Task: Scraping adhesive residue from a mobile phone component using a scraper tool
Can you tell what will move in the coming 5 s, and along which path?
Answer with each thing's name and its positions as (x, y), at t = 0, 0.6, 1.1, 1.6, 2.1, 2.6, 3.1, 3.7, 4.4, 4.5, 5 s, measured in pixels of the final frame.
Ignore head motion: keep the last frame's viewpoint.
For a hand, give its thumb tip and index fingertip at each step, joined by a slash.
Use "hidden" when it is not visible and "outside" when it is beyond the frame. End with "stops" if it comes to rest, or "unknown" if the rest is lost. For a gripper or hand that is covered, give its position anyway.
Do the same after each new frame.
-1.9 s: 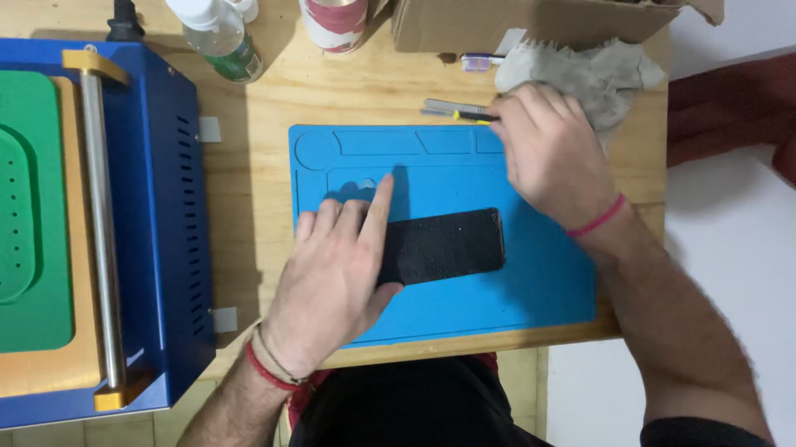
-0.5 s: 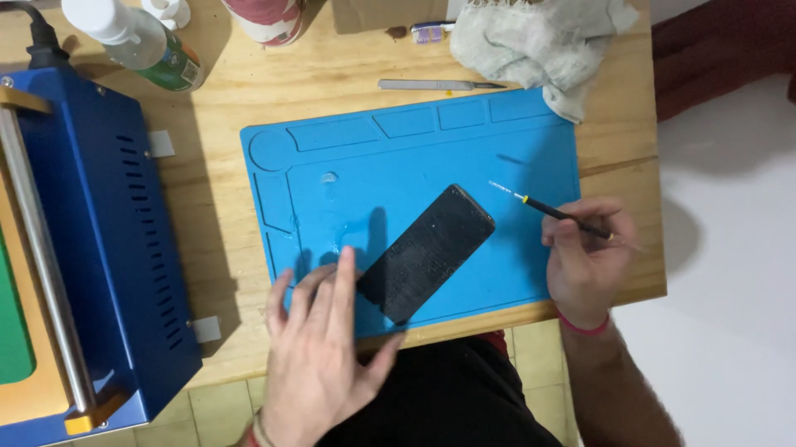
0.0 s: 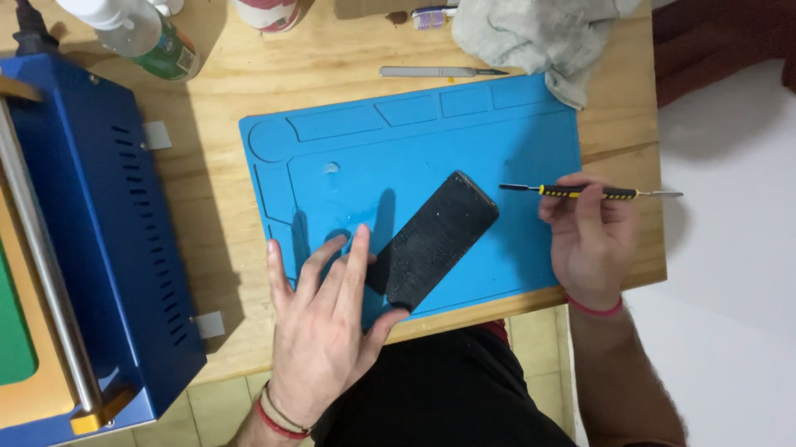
black phone screen panel: (433, 242) (441, 224) (452, 205) (456, 205) stops
yellow and black metal spudger: (590, 192) (570, 186) (581, 186) (567, 178) (566, 170) (552, 176) (502, 224) (510, 223) (571, 181) (515, 227) (492, 245)
left hand: (410, 308)/(358, 226) (415, 289)/(403, 235) (431, 276)/(383, 205) (437, 281)/(399, 224) (437, 276)/(405, 226) stops
right hand: (596, 188)/(565, 185) (529, 194)/(536, 186) (553, 183)/(547, 180) (505, 190)/(522, 180) (509, 185)/(525, 180) (496, 197)/(509, 187) (456, 244)/(461, 239) (463, 241)/(470, 234) (510, 190)/(518, 193) (465, 244)/(470, 239) (445, 266)/(453, 260)

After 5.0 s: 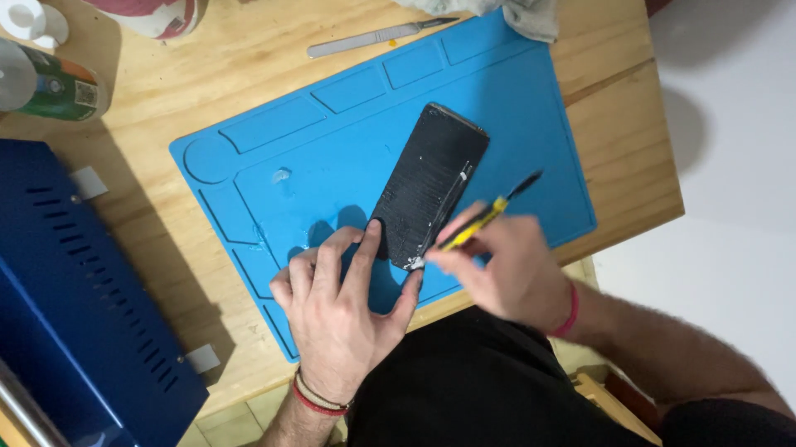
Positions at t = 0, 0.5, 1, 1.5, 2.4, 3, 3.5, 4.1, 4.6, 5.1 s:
yellow and black metal spudger: (475, 223) (470, 229) (489, 195) (537, 138) (557, 116) (460, 223) (517, 140) (471, 182) (481, 170) (535, 112)
right hand: (428, 256)/(436, 247) (426, 257)/(438, 253) (440, 226)/(450, 216) (474, 168)/(494, 153) (493, 141)/(514, 133) (413, 251)/(424, 247) (458, 183)/(473, 161) (423, 222)/(431, 206) (431, 209)/(438, 197) (512, 122)/(497, 125)

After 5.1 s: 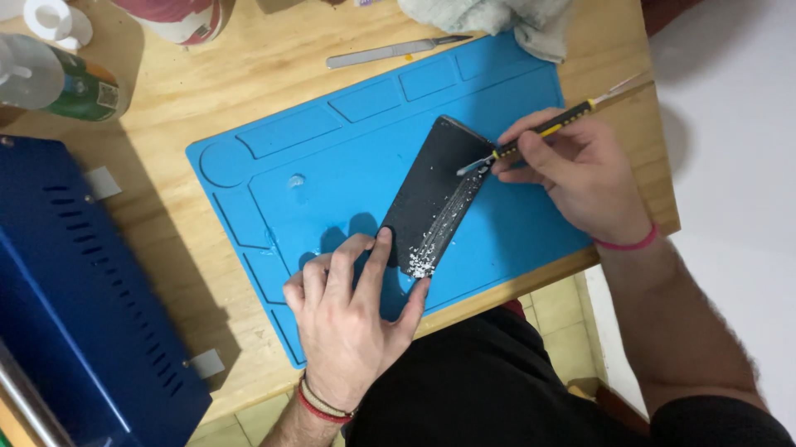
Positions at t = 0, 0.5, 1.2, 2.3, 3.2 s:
yellow and black metal spudger: (545, 128) (546, 113) (521, 144) (483, 182) (481, 181)
right hand: (522, 137)/(507, 140) (519, 125)/(530, 123) (486, 163)/(494, 160) (454, 211)/(459, 200) (450, 205)/(456, 200)

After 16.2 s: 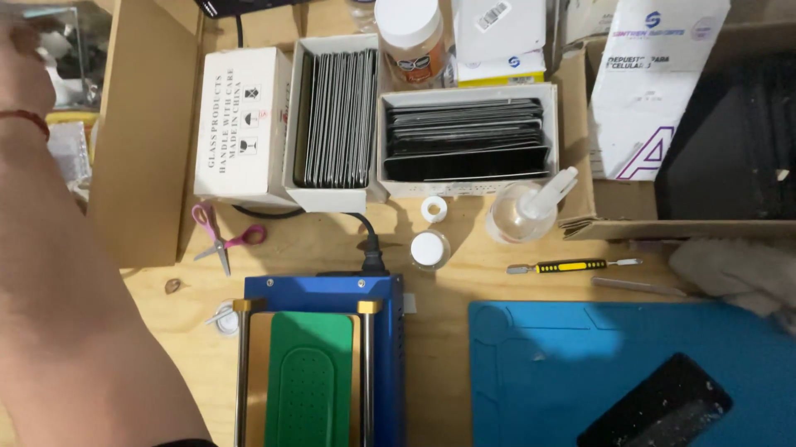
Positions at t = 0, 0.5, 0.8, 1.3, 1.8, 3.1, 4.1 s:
black phone screen panel: (657, 410) (657, 410) (657, 410) (657, 410) (657, 410) (643, 421) (647, 425)
yellow plastic scraper: hidden hidden (27, 76) outside outside (715, 441) (715, 434)

